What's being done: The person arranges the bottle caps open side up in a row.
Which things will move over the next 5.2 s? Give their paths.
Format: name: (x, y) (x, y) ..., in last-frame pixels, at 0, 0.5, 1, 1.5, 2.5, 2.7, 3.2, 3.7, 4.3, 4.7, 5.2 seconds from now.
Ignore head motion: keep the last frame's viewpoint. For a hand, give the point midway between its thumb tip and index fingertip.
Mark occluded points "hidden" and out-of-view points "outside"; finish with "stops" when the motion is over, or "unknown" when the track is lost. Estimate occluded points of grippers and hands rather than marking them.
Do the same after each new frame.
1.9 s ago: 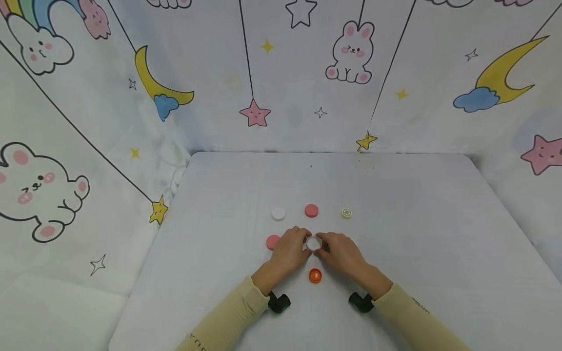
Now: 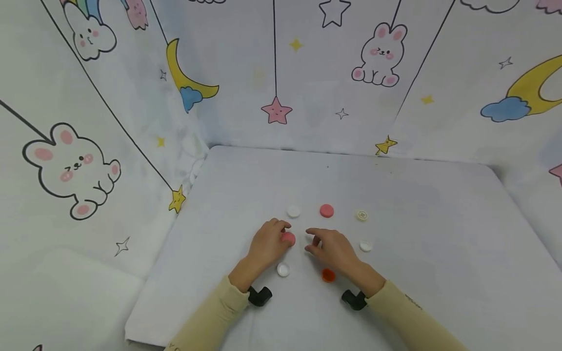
right hand: (307, 242) (301, 244) (297, 243) (296, 246) (293, 247) (292, 247) (292, 245) (292, 247) (292, 244) (291, 241) (294, 237)

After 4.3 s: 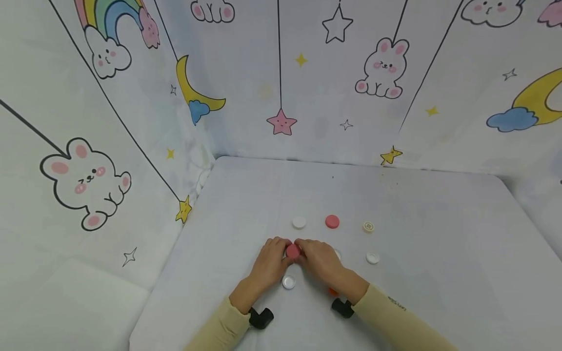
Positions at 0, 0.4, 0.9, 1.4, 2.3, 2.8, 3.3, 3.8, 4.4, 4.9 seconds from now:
left hand: (294, 253) (293, 250) (294, 246) (294, 247) (289, 242) (292, 246) (292, 249) (292, 252) stops

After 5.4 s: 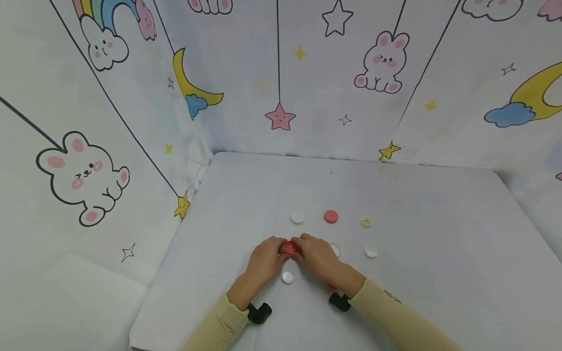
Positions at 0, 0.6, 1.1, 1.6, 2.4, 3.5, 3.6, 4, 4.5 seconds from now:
left hand: (289, 250) (289, 246) (293, 231) (295, 220) (295, 221) (296, 219) stops
right hand: (294, 252) (297, 248) (303, 237) (305, 219) (305, 219) (299, 219) stops

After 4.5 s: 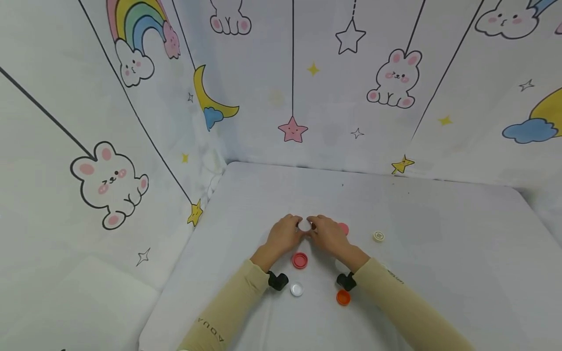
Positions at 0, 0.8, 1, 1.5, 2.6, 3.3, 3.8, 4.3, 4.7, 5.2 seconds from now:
right hand: (309, 228) (307, 223) (307, 223) (306, 223) (307, 230) (306, 231) (307, 232) (307, 233) (310, 231) (330, 230)

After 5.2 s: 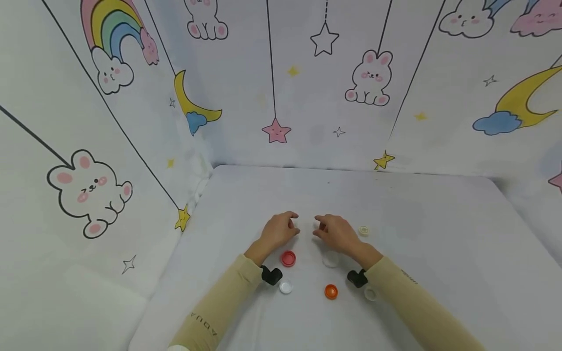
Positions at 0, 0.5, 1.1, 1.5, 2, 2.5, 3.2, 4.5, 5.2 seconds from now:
left hand: (300, 225) (320, 225) (325, 226) (326, 226) (327, 229) (329, 228) (328, 224) (328, 220) (328, 219)
right hand: (315, 227) (337, 227) (338, 227) (335, 228) (333, 231) (333, 229) (334, 226) (332, 222) (334, 221)

